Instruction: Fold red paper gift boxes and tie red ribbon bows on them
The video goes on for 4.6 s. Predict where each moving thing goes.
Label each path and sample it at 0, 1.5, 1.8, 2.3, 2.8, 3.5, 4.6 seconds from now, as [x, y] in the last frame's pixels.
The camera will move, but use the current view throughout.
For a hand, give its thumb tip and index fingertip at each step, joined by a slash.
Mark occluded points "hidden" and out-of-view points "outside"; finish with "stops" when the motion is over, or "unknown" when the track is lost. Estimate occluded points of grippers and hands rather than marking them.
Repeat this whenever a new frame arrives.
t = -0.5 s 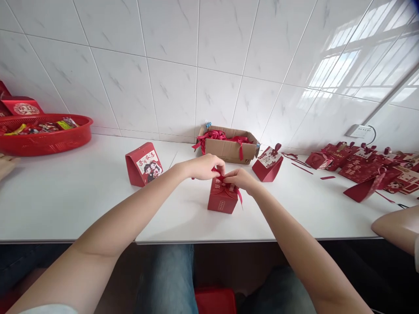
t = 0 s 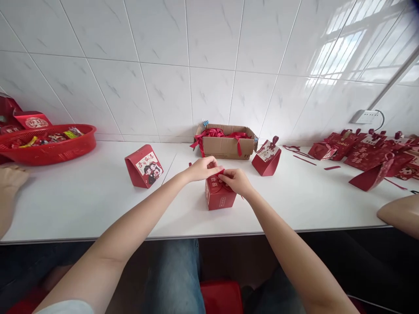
red satin ribbon: [219, 174] [220, 174] [220, 174] [222, 175] [221, 180] [220, 180] [217, 182]
left hand: [223, 169]/[216, 170] [221, 176]/[216, 166] [221, 176]/[219, 166] [218, 179]/[219, 179] [218, 178]/[216, 179] [216, 179]/[216, 180] [215, 175]/[215, 174]
right hand: [218, 177]/[220, 184] [221, 177]/[221, 181] [220, 177]/[219, 181] [222, 176]/[220, 178] [227, 179]/[225, 175] [221, 164]/[221, 170] [226, 178]/[215, 185]

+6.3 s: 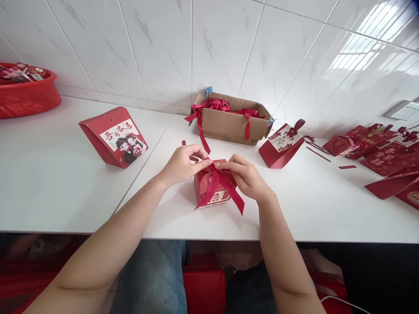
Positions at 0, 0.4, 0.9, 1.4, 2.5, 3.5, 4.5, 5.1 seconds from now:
left hand: [214, 161]/[206, 163] [213, 160]/[206, 163] [212, 159]/[206, 162] [211, 158]/[205, 161] [211, 157]/[204, 161] [213, 156]/[209, 155] [213, 162]/[210, 166] [207, 159]/[209, 163]
right hand: [232, 169]/[216, 169] [234, 168]/[217, 167] [233, 166]/[216, 162] [231, 172]/[212, 171] [235, 172]/[215, 165] [224, 175]/[222, 159] [231, 164]/[228, 161] [230, 163]/[231, 159]

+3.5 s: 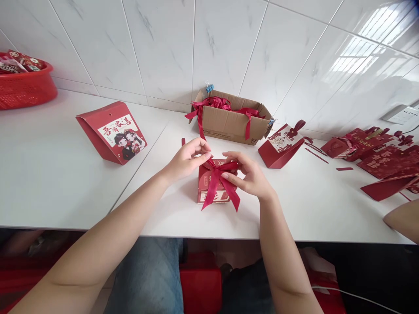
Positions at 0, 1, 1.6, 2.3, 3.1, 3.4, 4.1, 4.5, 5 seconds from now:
red satin ribbon: [215, 171] [215, 170] [215, 168] [217, 162] [219, 164] [220, 164] [219, 162] [216, 162] [215, 162]
left hand: [213, 155]/[209, 153] [213, 161]/[210, 164] [207, 157]/[208, 161] [202, 156]/[200, 162] [220, 159]/[219, 160] [218, 162]/[219, 163] [214, 160]/[219, 152] [209, 156]/[211, 154] [202, 154]/[200, 162]
right hand: [224, 174]/[222, 157] [231, 163]/[228, 159] [230, 162]/[231, 158] [236, 162]/[240, 161] [235, 162]/[240, 172] [237, 160]/[242, 171] [237, 159]/[242, 169] [238, 158]/[242, 169] [235, 160]/[239, 171]

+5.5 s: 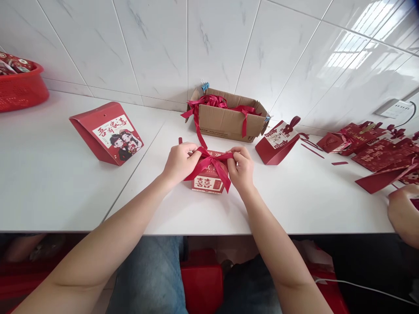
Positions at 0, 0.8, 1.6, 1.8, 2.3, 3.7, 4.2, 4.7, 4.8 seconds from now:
left hand: [199, 152]/[194, 161] [199, 155]/[193, 162] [202, 154]/[203, 152] [201, 155]/[205, 152] [200, 155]/[199, 154] [197, 152]/[197, 162] [197, 153]/[196, 162] [202, 154]/[192, 154] [204, 154]/[196, 149]
right hand: [232, 157]/[230, 167] [231, 155]/[234, 167] [229, 157]/[229, 156] [229, 157]/[229, 157] [229, 157]/[228, 154] [231, 157]/[233, 166] [232, 157]/[232, 165] [225, 158]/[227, 153] [225, 160]/[225, 149]

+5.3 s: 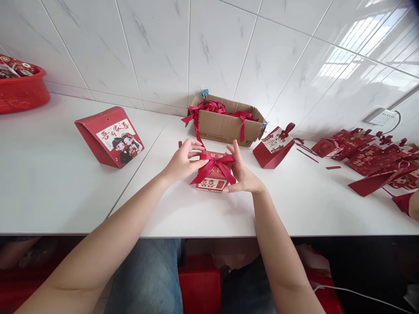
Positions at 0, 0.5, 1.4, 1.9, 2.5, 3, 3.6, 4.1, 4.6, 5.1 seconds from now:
red paper gift box: [213, 172] [216, 158] [214, 154] [219, 159] [220, 163] stops
left hand: [208, 161]/[201, 148] [202, 164]/[204, 137] [203, 158]/[204, 141] [208, 161]/[207, 147] [211, 165]/[207, 155] [211, 160]/[209, 160] [207, 158]/[209, 159] [206, 158]/[207, 160] [205, 158]/[208, 158] [208, 162]/[204, 157]
right hand: [222, 193]/[236, 140] [215, 176]/[244, 137] [253, 150]/[249, 133] [234, 162]/[234, 141] [220, 163]/[223, 159] [219, 163]/[223, 157] [220, 162]/[220, 162] [220, 162]/[221, 162] [221, 162]/[220, 163] [241, 157]/[236, 147]

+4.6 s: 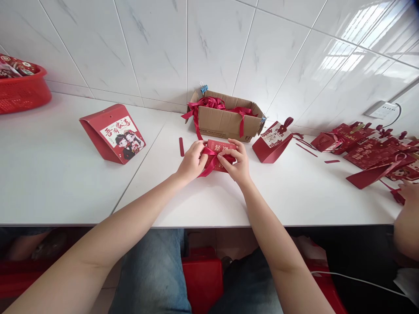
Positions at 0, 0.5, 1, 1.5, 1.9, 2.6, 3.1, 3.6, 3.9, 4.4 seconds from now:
left hand: [205, 153]/[207, 153] [207, 157]/[203, 152] [209, 152]/[206, 149] [212, 152]/[204, 152] [212, 158]/[214, 145] [216, 158]/[217, 158] [215, 157]/[216, 159] [215, 157]/[216, 158] [207, 159]/[212, 145] [207, 151]/[211, 143]
right hand: [220, 156]/[219, 157] [240, 151]/[235, 142] [230, 152]/[231, 150] [233, 148]/[236, 148] [231, 149]/[235, 148] [230, 149]/[233, 149] [231, 149]/[234, 151] [231, 149]/[233, 150] [230, 149]/[233, 148] [229, 152]/[232, 147]

